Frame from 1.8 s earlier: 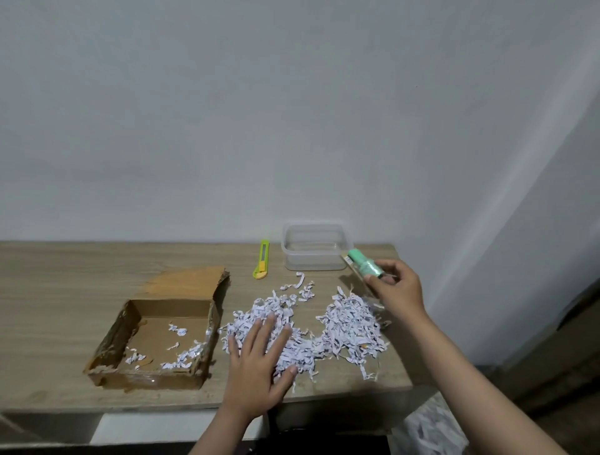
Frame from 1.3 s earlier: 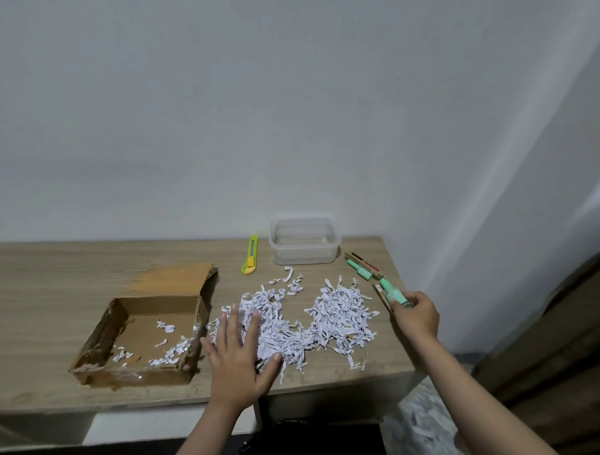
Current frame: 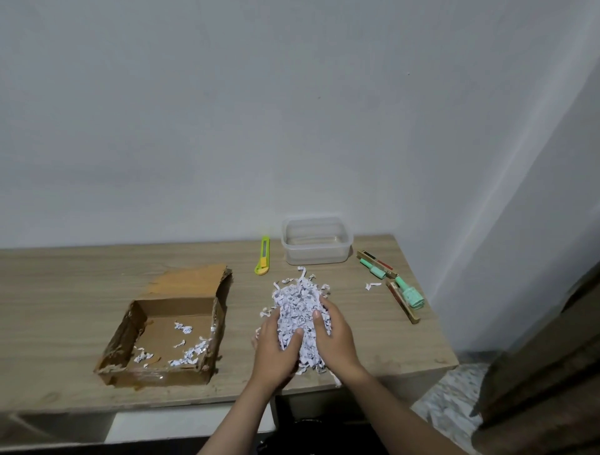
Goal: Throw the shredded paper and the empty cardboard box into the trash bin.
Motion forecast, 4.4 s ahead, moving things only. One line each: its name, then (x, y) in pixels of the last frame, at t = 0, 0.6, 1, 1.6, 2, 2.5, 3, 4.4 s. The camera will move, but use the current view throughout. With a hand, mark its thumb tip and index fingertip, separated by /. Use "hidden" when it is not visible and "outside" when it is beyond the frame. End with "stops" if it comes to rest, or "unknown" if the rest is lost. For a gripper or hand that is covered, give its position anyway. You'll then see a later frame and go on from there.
pile of white shredded paper: (300, 317) (315, 306) (322, 327) (321, 442) outside outside outside outside
left hand: (305, 326)/(286, 307) (314, 310)/(307, 294) (319, 335)/(310, 317) outside outside outside/(296, 449) (290, 395)/(282, 359) (272, 337)/(263, 314)
right hand: (314, 312)/(318, 297) (333, 300)/(330, 286) (339, 327)/(337, 313) outside outside outside (333, 388)/(330, 369) (291, 327)/(289, 325)

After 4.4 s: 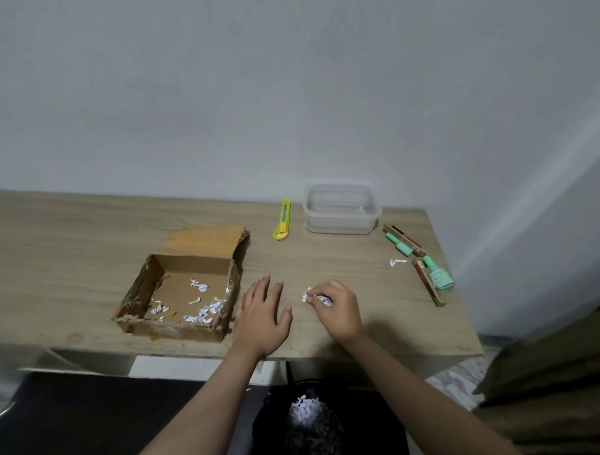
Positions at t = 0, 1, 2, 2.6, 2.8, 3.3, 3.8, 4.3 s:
brown cardboard box: (182, 293) (182, 293) (182, 293) (182, 293) (182, 293) (180, 295) (169, 295) (160, 295)
left hand: (288, 306)/(280, 281) (287, 309)/(280, 286) (288, 308)/(281, 285) (266, 349)/(274, 324) (225, 336)/(243, 314) (146, 329)/(142, 267) (150, 324)/(144, 270) (148, 325)/(145, 271)
right hand: (308, 298)/(306, 296) (372, 312)/(376, 299) (353, 348)/(347, 340) (309, 411)/(306, 402) (275, 363)/(274, 352) (213, 305)/(238, 294) (220, 300)/(221, 298) (189, 298)/(191, 298)

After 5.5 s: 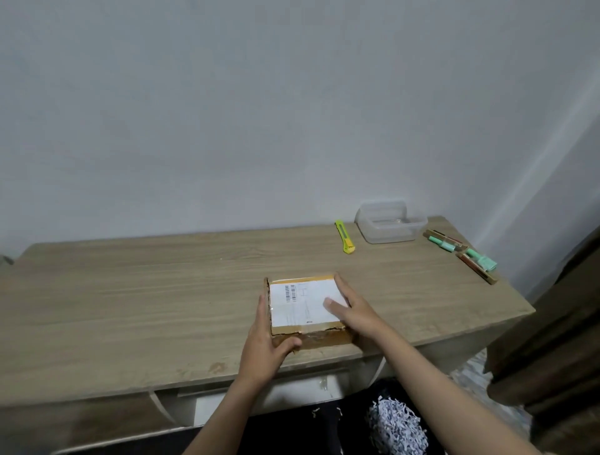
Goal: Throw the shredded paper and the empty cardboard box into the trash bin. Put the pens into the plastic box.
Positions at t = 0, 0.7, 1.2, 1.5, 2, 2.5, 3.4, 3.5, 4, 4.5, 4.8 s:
bundle of large mint-green highlighter and brown pens: (479, 264) (479, 264) (479, 264) (479, 264) (479, 264) (479, 264) (475, 262) (475, 263) (440, 247) (436, 244) (444, 235)
bundle of small mint-green highlighter and brown pens: (443, 241) (443, 241) (443, 241) (443, 241) (443, 241) (443, 241) (443, 241) (443, 241) (443, 241) (436, 235) (447, 226)
brown cardboard box: (307, 309) (427, 332) (545, 435) (519, 437) (452, 446) (468, 432) hidden hidden hidden hidden hidden
left hand: (306, 337)/(264, 288) (429, 370)/(383, 313) outside/(479, 405) outside/(464, 426) (472, 436)/(431, 394) (468, 331)/(440, 307) (425, 278)/(395, 262) stops
right hand: (324, 296)/(332, 276) (446, 330)/(455, 297) (559, 430)/(555, 385) (527, 435)/(521, 388) (500, 394)/(496, 369) (487, 325)/(479, 305) (468, 267)/(477, 258) (468, 268)/(477, 258) (436, 254)/(437, 241) (432, 250)/(435, 228) (440, 242)/(448, 217)

